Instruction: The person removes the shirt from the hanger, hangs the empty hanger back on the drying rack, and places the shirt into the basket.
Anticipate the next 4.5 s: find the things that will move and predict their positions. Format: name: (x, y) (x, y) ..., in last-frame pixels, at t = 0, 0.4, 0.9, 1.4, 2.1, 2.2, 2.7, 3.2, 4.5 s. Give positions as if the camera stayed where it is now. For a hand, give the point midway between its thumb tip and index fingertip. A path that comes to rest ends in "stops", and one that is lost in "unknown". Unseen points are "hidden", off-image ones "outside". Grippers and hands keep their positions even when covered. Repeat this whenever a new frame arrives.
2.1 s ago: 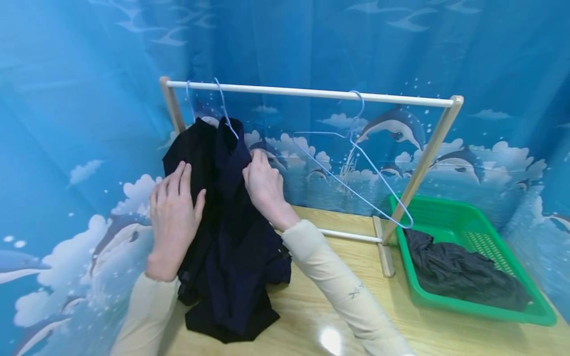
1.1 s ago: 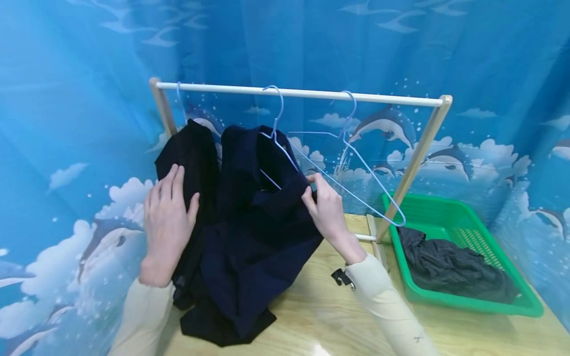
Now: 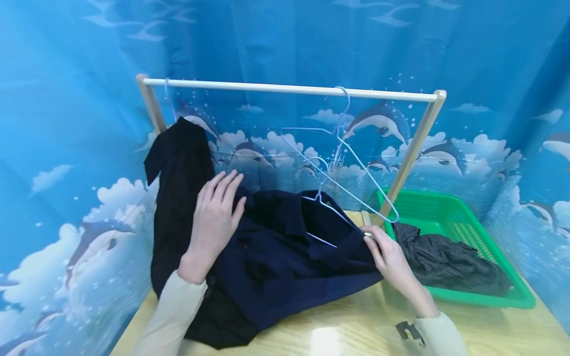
navy blue shirt: (289, 257) (307, 266) (311, 267) (306, 269) (305, 274) (306, 273) (302, 271) (299, 271) (294, 271)
light blue wire hanger: (319, 218) (335, 229) (336, 233) (327, 234) (310, 231) (310, 230) (301, 227) stops
left hand: (242, 188) (271, 203) (267, 223) (261, 225) (286, 214) (286, 214) (271, 215) stops
right hand: (362, 235) (386, 245) (389, 244) (379, 238) (359, 232) (361, 231) (380, 223) (368, 227) (371, 229)

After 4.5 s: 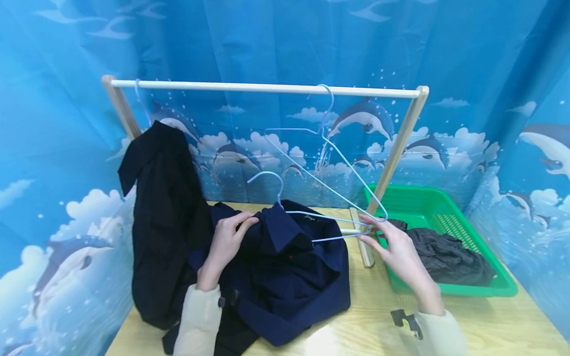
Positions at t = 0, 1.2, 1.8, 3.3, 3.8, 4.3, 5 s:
light blue wire hanger: (287, 227) (293, 236) (330, 220) (347, 203) (337, 204) (325, 201) (314, 183)
left hand: (256, 219) (263, 222) (242, 216) (253, 218) (272, 225) (297, 241) (303, 252)
right hand: (360, 228) (355, 234) (403, 226) (417, 222) (404, 223) (387, 222) (367, 200)

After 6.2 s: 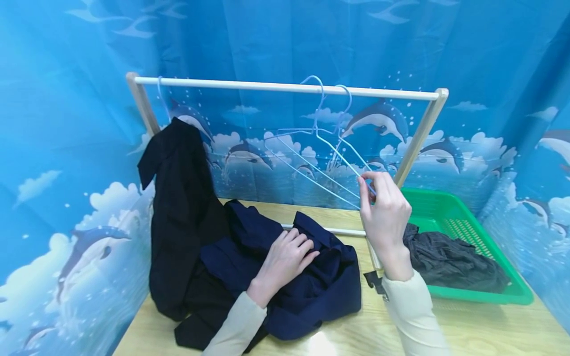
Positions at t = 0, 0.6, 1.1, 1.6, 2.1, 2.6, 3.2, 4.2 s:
navy blue shirt: (289, 273) (289, 273) (289, 273) (289, 273) (291, 276) (291, 277) (290, 279) (305, 268)
left hand: (314, 251) (314, 252) (314, 251) (315, 253) (316, 263) (285, 240) (260, 238) (315, 233)
right hand: (361, 178) (360, 186) (358, 212) (332, 248) (318, 258) (325, 274) (326, 285) (329, 284)

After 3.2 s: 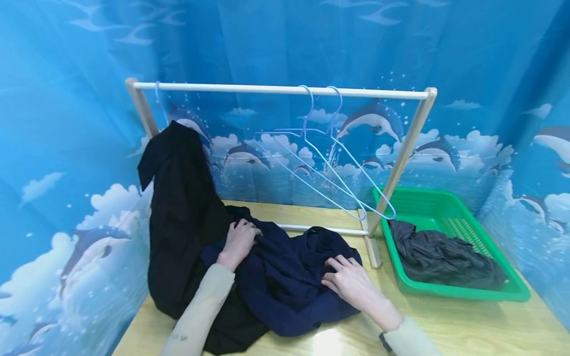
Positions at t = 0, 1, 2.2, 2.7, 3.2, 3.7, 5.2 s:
navy blue shirt: (287, 278) (302, 267) (302, 273) (302, 267) (317, 269) (316, 272) (324, 279)
left hand: (258, 238) (310, 231) (274, 276) (243, 254) (312, 224) (293, 223) (302, 248)
right hand: (322, 284) (326, 283) (330, 266) (329, 268) (328, 273) (330, 273) (352, 255)

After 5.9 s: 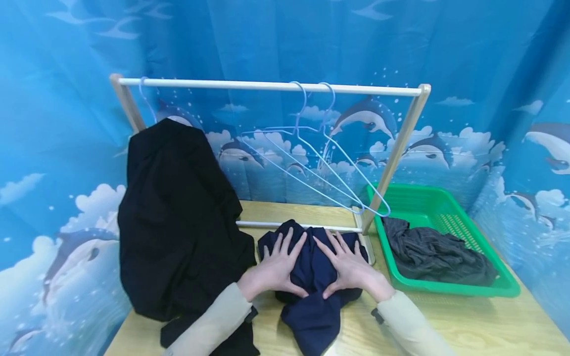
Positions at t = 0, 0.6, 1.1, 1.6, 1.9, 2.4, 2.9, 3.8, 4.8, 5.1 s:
navy blue shirt: (313, 277) (310, 274) (312, 282) (323, 261) (342, 252) (424, 243) (467, 231) (446, 242) (441, 243) (441, 243)
left hand: (306, 262) (301, 265) (304, 267) (316, 248) (337, 239) (411, 223) (452, 220) (412, 230) (379, 227) (358, 227)
right hand: (319, 266) (318, 269) (322, 274) (337, 255) (357, 249) (435, 240) (478, 229) (426, 237) (415, 222) (388, 234)

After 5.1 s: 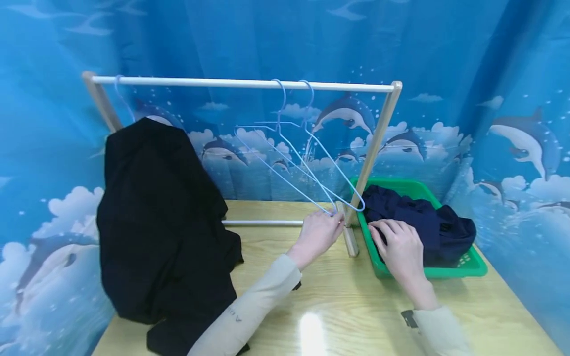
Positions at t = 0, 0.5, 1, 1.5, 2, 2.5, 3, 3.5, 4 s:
black shirt: (165, 233) (165, 233) (165, 233) (171, 236) (175, 235) (184, 241) (190, 246) (192, 236) (208, 224)
light blue wire hanger: (141, 142) (141, 142) (141, 142) (143, 143) (145, 145) (152, 147) (160, 151) (172, 140) (195, 138)
left hand: (342, 220) (305, 218) (239, 192) (117, 167) (119, 182) (150, 193) (172, 200) (166, 198) (151, 185)
right hand: (370, 226) (331, 231) (293, 228) (269, 222) (238, 205) (183, 173) (176, 172) (198, 151) (238, 162)

